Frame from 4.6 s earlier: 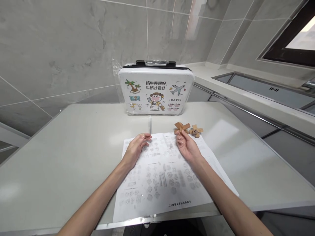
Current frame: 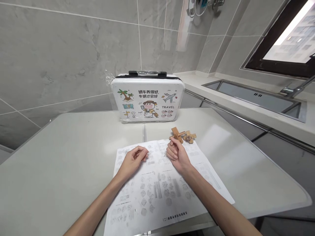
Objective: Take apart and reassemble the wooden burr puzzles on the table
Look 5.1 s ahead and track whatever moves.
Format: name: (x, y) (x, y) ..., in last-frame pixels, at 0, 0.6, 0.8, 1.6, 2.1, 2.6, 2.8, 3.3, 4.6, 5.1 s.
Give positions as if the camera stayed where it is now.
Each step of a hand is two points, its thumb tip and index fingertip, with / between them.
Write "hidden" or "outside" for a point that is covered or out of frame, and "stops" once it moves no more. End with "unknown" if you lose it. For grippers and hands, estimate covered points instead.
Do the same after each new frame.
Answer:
light wooden notched puzzle piece: hidden hidden hidden hidden hidden (154, 157) (155, 160) (152, 150) (154, 144) (152, 153)
light wooden notched puzzle piece: hidden hidden hidden hidden hidden (149, 152) (149, 154) (143, 153) (146, 146) (144, 145)
left hand: (148, 149)/(147, 156) (148, 149)/(147, 156) (148, 149)/(147, 156) (148, 150)/(147, 157) (150, 153)/(149, 153) (150, 163)/(156, 159) (148, 168)/(157, 159) (153, 161)/(149, 150) (151, 159)/(145, 146) (142, 149)/(140, 152)
right hand: (171, 138)/(173, 146) (185, 136)/(187, 147) (188, 135)/(188, 143) (190, 132)/(188, 139) (162, 146)/(160, 155) (150, 165)/(156, 173) (150, 168)/(154, 171) (152, 157)/(151, 155) (155, 150)/(155, 148) (152, 156)/(152, 153)

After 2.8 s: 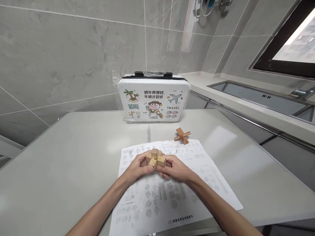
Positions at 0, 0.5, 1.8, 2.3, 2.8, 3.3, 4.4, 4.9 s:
light wooden notched puzzle piece: (160, 160) (157, 150) (159, 144) (158, 153) (160, 150) (158, 152) (142, 151) (139, 150)
light wooden notched puzzle piece: (155, 153) (149, 153) (151, 146) (150, 145) (144, 149) (147, 153) hidden hidden
light wooden notched puzzle piece: (153, 163) (154, 156) (152, 155) (133, 152) stops
left hand: (155, 168)/(162, 159) (159, 161)/(154, 150) (155, 159)/(150, 146) (147, 149)/(145, 151) (144, 152)/(142, 155) (150, 162)/(148, 156) (145, 152)/(144, 146) (143, 152)/(143, 144)
right hand: (156, 168)/(159, 171) (157, 157)/(156, 155) (161, 150)/(160, 148) (157, 156)/(157, 153) (164, 156)/(165, 156) (161, 157)/(164, 157) (158, 159)/(155, 154) (159, 159)/(156, 155)

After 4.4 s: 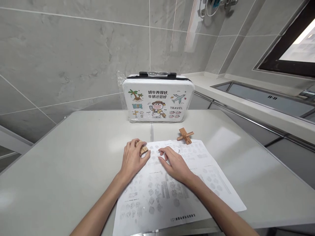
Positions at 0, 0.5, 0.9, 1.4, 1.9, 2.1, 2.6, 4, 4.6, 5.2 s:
brown C-notched wooden slat: (185, 135) (185, 135) (185, 135) (185, 135) (185, 135) (184, 132) (184, 132) (163, 155) (162, 155) (159, 155)
brown wooden slat with closed slot: hidden hidden hidden hidden hidden hidden hidden (163, 159) (161, 162) (164, 148)
brown C-notched wooden slat: hidden hidden hidden hidden hidden hidden hidden (166, 159) (157, 158) (166, 153)
left hand: (148, 150)/(147, 145) (146, 150)/(146, 142) (160, 163)/(160, 165) (160, 164)/(161, 167) (160, 164)/(161, 168) (160, 164)/(161, 167) (160, 164)/(161, 168) (167, 176)/(160, 142) (167, 180)/(161, 144) (163, 163)/(163, 157)
right hand: (161, 157)/(158, 153) (161, 157)/(159, 154) (163, 157)/(159, 155) (163, 153)/(161, 153) (176, 138)/(173, 143) (185, 134)/(180, 140) (188, 133)/(184, 139) (171, 161)/(184, 166) (167, 157)/(178, 167) (167, 150)/(175, 163)

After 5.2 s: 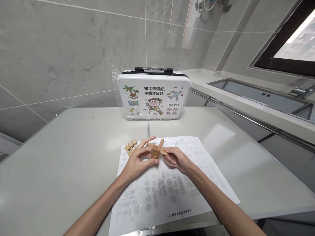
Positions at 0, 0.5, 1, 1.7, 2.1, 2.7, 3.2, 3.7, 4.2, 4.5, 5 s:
brown C-notched wooden slat: (156, 153) (152, 155) (151, 161) stops
brown wooden slat with closed slot: (160, 146) (171, 136) (167, 138) (161, 149) (157, 150) (167, 148) (168, 150) (169, 149) (172, 147) (162, 157) (158, 162)
brown C-notched wooden slat: (162, 151) (169, 134) (165, 137) (158, 147) (159, 149) (158, 148) (157, 150) (158, 149) (148, 138) (151, 140) (156, 144)
left hand: (160, 161)/(159, 155) (155, 151)/(154, 147) (154, 153)/(153, 150) (149, 143)/(152, 148) (151, 144)/(153, 148) (153, 146)/(153, 151) (152, 146)/(151, 151) (152, 146)/(150, 151) (142, 139)/(142, 144) (146, 140)/(144, 146) (151, 144)/(147, 148)
right hand: (164, 148)/(172, 161) (175, 137)/(179, 149) (172, 139)/(176, 152) (165, 148)/(175, 160) (164, 146)/(156, 147) (168, 143)/(166, 144) (168, 144)/(165, 145) (169, 144)/(166, 145) (170, 141)/(169, 142) (161, 154)/(159, 147) (159, 157)/(157, 155)

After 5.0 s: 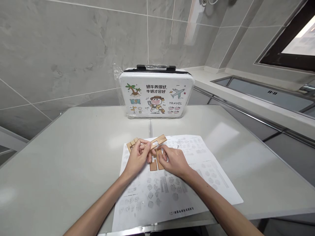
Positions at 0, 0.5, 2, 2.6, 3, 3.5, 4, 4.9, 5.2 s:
brown C-notched wooden slat: (153, 163) (152, 158) (153, 162) (146, 154) (142, 150) (138, 150) (134, 150) stops
brown wooden slat with closed slot: (160, 160) (159, 160) (159, 160) (155, 150) (151, 149) (146, 148) (141, 147) stops
brown C-notched wooden slat: (157, 142) (165, 148) (166, 160) (160, 148) (153, 148) (147, 147) stops
left hand: (153, 142)/(149, 146) (165, 161)/(160, 149) (166, 173)/(165, 148) (161, 158)/(164, 145) (159, 156)/(156, 150) (150, 150)/(149, 149) (159, 162)/(162, 159) (160, 164)/(162, 164) (154, 154)/(156, 152)
right hand: (161, 155)/(159, 153) (169, 138)/(171, 148) (164, 148)/(164, 149) (164, 148)/(162, 146) (162, 153)/(155, 150) (161, 155)/(152, 149) (163, 156)/(156, 154) (164, 156)/(157, 156) (162, 154)/(156, 156)

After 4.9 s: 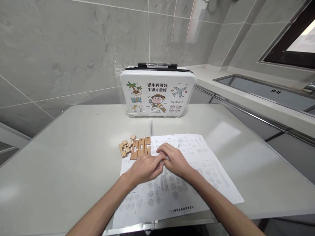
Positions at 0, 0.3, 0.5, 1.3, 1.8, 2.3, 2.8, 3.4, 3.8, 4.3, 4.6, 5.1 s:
light wooden notched puzzle piece: (132, 141) (132, 141) (132, 141) (131, 139) (129, 138) (148, 135) (186, 133) (189, 133) (184, 131) (170, 147) (166, 147) (166, 146)
light wooden notched puzzle piece: (123, 150) (123, 150) hidden hidden hidden hidden (173, 162) (172, 162) (171, 156) (166, 152) stops
left hand: (160, 163)/(163, 163) (154, 152)/(157, 151) (145, 144)/(144, 139) (131, 144)/(130, 137) (127, 141)/(124, 140) (146, 141)/(143, 140) (184, 165)/(183, 150) (179, 179)/(177, 156) (178, 171)/(171, 148) (173, 161)/(164, 142) (172, 159)/(163, 143) (173, 162)/(163, 144)
right hand: (164, 155)/(157, 155) (163, 153)/(157, 155) (163, 152)/(157, 154) (163, 152)/(157, 153) (163, 152)/(157, 153) (162, 145)/(159, 143) (183, 129)/(183, 137) (188, 128)/(184, 136) (186, 130)/(180, 138) (172, 150)/(170, 146) stops

